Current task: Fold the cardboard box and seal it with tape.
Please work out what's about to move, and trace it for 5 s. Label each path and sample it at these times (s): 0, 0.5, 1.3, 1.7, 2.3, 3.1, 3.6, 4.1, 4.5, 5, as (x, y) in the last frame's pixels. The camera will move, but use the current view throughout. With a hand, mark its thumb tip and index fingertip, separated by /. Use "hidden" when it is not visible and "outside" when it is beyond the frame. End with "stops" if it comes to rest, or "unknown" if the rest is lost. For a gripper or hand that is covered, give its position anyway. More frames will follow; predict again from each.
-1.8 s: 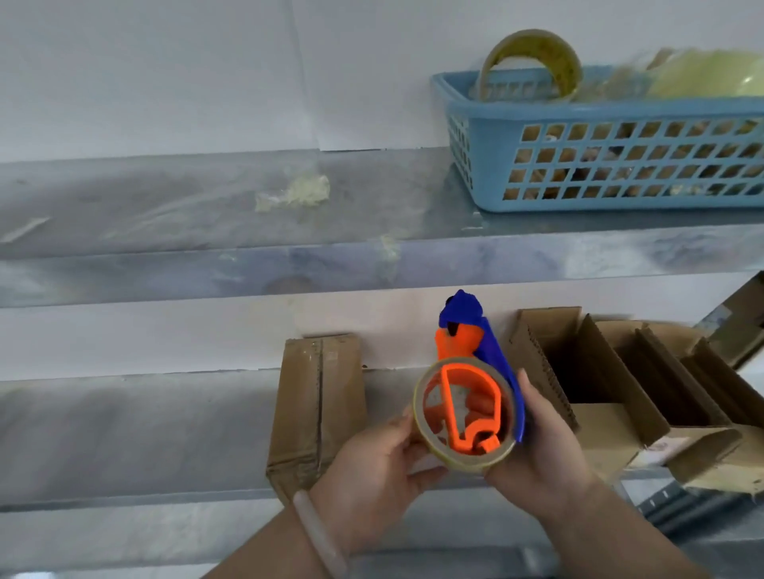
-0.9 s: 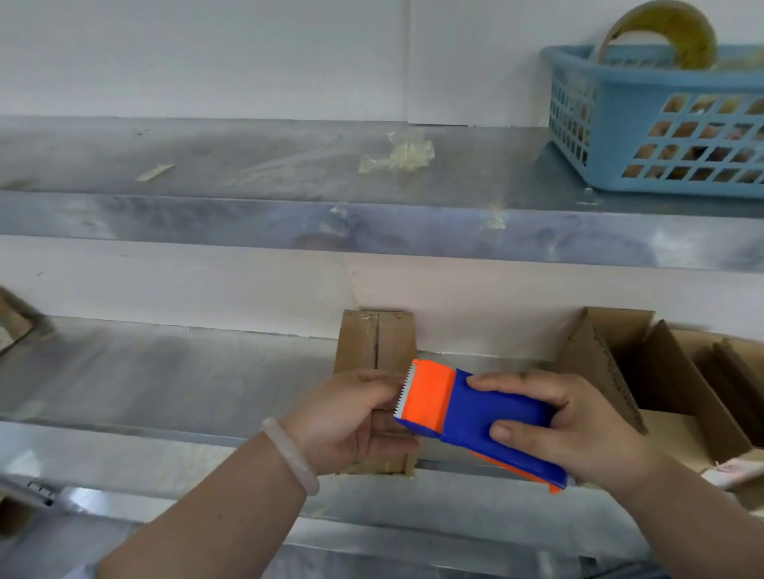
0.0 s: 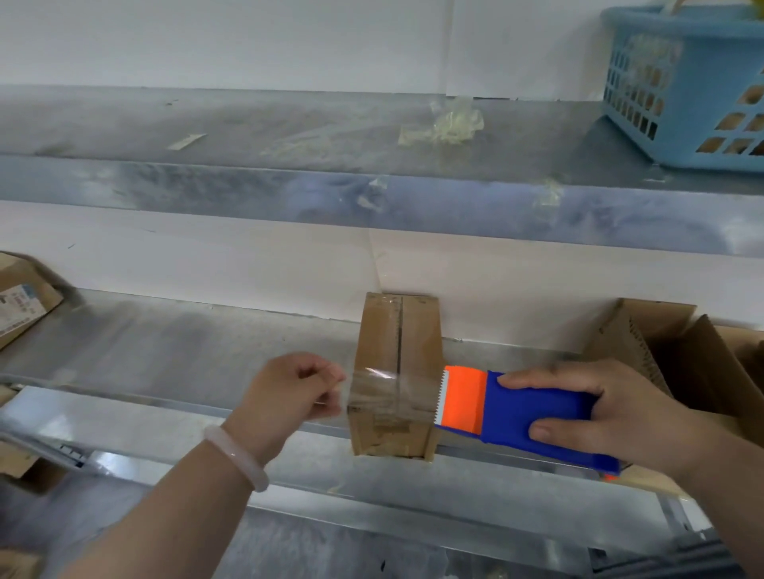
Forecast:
blue and orange tape dispenser: (523, 418) (508, 411) (506, 412) (537, 412) (516, 446) (514, 386) stops
left hand: (335, 371)/(342, 380) (338, 394)/(345, 410) (421, 413)/(425, 397) (422, 409)/(427, 395) (423, 411)/(428, 397) (427, 413)/(426, 394) (428, 413)/(427, 394) (414, 408)/(412, 393) (392, 406)/(403, 387) (367, 396)/(360, 348)
right hand: (542, 435)/(508, 380) (517, 424)/(494, 376) (511, 427)/(489, 378) (540, 424)/(514, 375) (494, 436)/(478, 392) (509, 451)/(501, 413) (442, 390)/(432, 366) (425, 407)/(415, 385) (426, 406)/(417, 385) (437, 408)/(429, 365)

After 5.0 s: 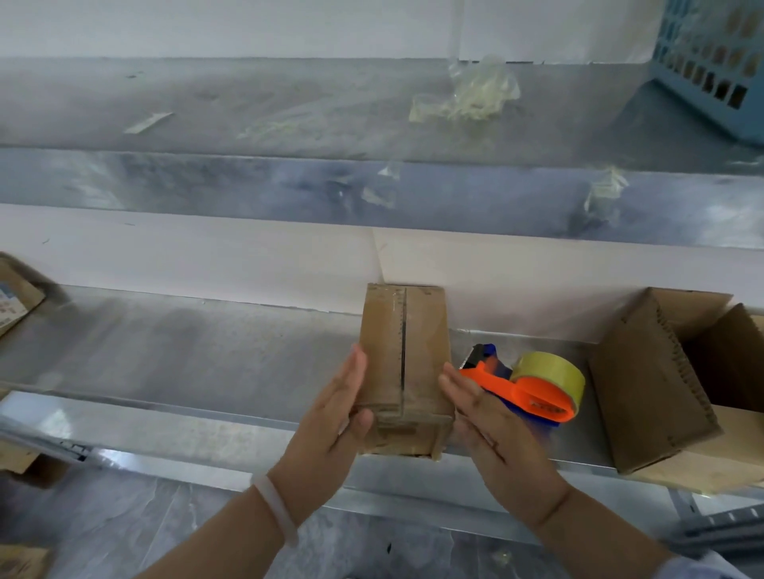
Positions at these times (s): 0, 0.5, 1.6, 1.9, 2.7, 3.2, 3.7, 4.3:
narrow brown cardboard box: (405, 368) (400, 353) (393, 411) (384, 391) (384, 384) (389, 382) (390, 383) (333, 385)
left hand: (374, 407)/(365, 352) (383, 376)/(364, 347) (324, 343)/(329, 333) (316, 347)/(313, 325) (370, 372)/(364, 344) (343, 343)/(322, 307) (335, 337)/(319, 310) (273, 367)/(275, 365)
right hand: (451, 415)/(440, 369) (420, 377)/(424, 352) (474, 353)/(470, 342) (438, 361)/(466, 320) (405, 370)/(421, 336) (441, 354)/(466, 310) (449, 348)/(464, 321) (406, 341)/(404, 313)

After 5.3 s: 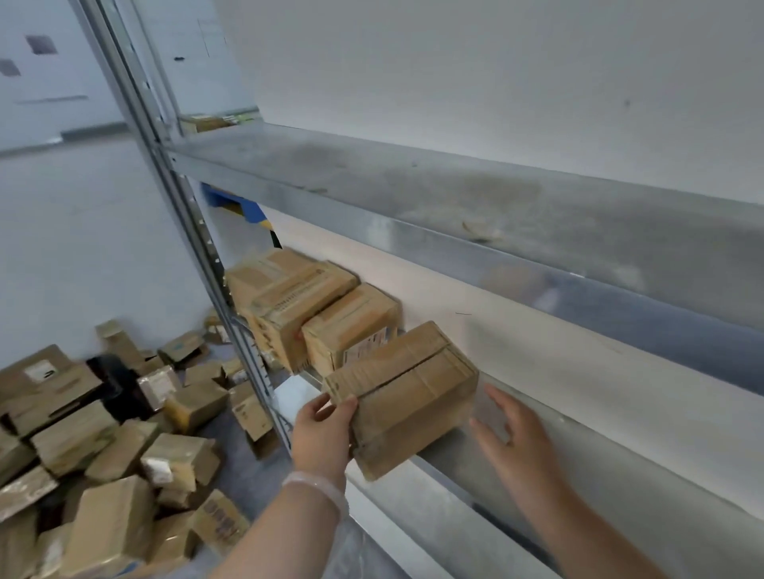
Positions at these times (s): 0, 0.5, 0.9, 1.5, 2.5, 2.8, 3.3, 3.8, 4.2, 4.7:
narrow brown cardboard box: (402, 398) (381, 357) (356, 340) (359, 348) hidden hidden hidden hidden hidden hidden
left hand: (351, 392)/(333, 389) (348, 363)/(323, 354) (337, 371)/(348, 352) (505, 458)/(532, 410) unknown
right hand: (469, 417)/(481, 380) (400, 383)/(420, 352) (384, 368)/(410, 341) (544, 481)/(602, 453) unknown

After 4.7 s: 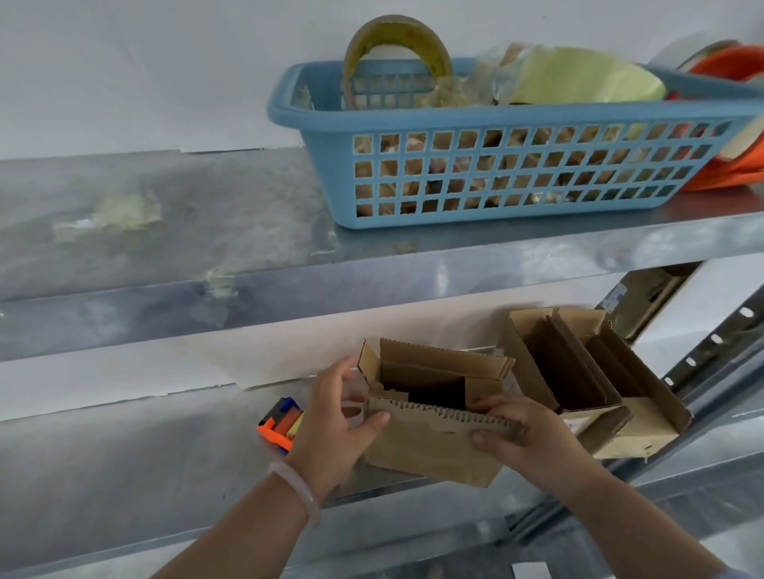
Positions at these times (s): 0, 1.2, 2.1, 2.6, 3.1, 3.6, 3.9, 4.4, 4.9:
blue and orange tape dispenser: (284, 425) (284, 425) (263, 446) (196, 427) (333, 390) (393, 385) (387, 369) (347, 383) (345, 384)
cardboard box with perforated flaps: (434, 412) (420, 414) (348, 429) (316, 451) (308, 491) (308, 491) (338, 437) (348, 443) (348, 443)
left hand: (387, 410)/(367, 356) (387, 400)/(385, 379) (265, 453)/(257, 454) (164, 460)/(187, 438) (286, 420)/(331, 399) (327, 409)/(314, 364) (328, 410)/(326, 395) (276, 362)/(300, 366) (303, 392)/(316, 388)
right hand: (471, 438)/(466, 424) (448, 420)/(445, 375) (378, 421)/(382, 398) (359, 446)/(367, 376) (381, 380)/(332, 383) (425, 365)/(405, 339) (403, 325)/(390, 309) (360, 374)/(345, 342) (358, 375)/(340, 343)

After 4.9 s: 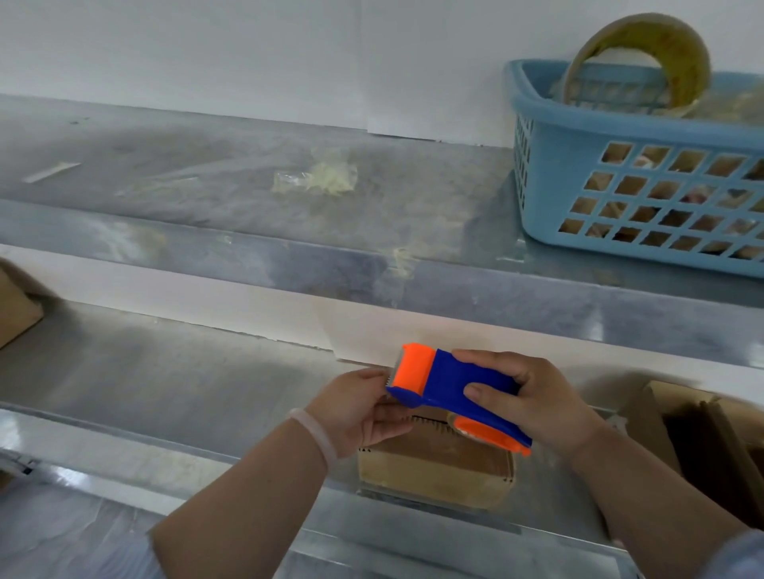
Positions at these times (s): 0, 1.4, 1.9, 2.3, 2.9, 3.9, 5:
blue and orange tape dispenser: (458, 396) (445, 409) (443, 406) (471, 403) (540, 426) (487, 419) (513, 447)
cardboard box with perforated flaps: (437, 456) (437, 456) (433, 448) (435, 442) (443, 438) (406, 437) (384, 428)
left hand: (399, 385)/(412, 386) (365, 396)/(371, 419) (379, 374)/(388, 369) (376, 384)/(389, 378) (377, 384)/(387, 375) (411, 428)/(409, 373) (410, 390)/(405, 365)
right hand: (468, 390)/(455, 351) (432, 393)/(421, 368) (430, 392)/(419, 370) (458, 394)/(447, 367) (541, 420)/(513, 382) (478, 409)/(467, 378) (499, 435)/(490, 406)

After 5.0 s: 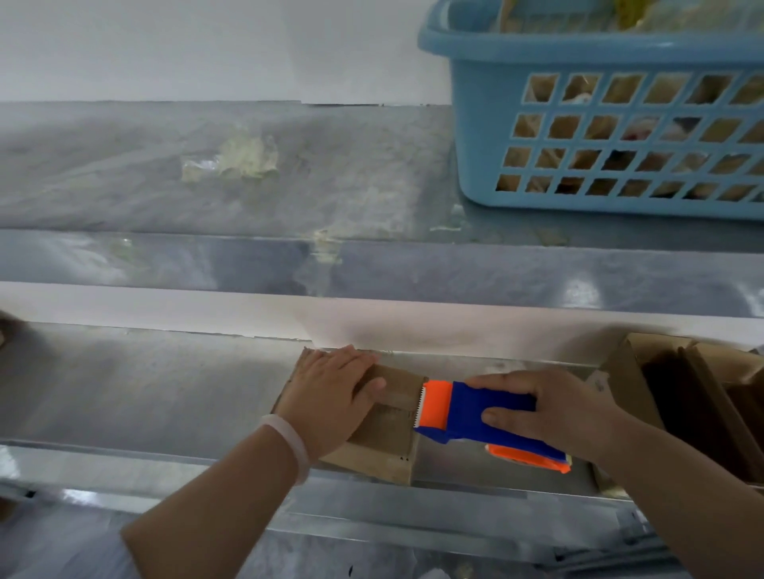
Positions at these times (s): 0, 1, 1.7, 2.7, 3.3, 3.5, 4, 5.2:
blue and orange tape dispenser: (489, 420) (510, 439) (540, 443) (471, 458) (523, 401) (525, 387) (509, 402) (494, 401)
cardboard box with perforated flaps: (356, 418) (347, 412) (346, 411) (349, 415) (347, 413) (348, 413) (350, 411) (337, 417)
left hand: (385, 373)/(382, 348) (404, 378)/(398, 341) (404, 380)/(400, 342) (405, 382)/(401, 344) (406, 380)/(399, 343) (407, 379)/(394, 341) (375, 380)/(387, 342) (318, 416)/(337, 386)
right hand: (478, 408)/(467, 380) (511, 438)/(492, 400) (546, 440)/(512, 400) (459, 432)/(451, 412) (530, 404)/(520, 352) (535, 414)/(517, 360) (514, 481)/(509, 448) (378, 428)/(375, 393)

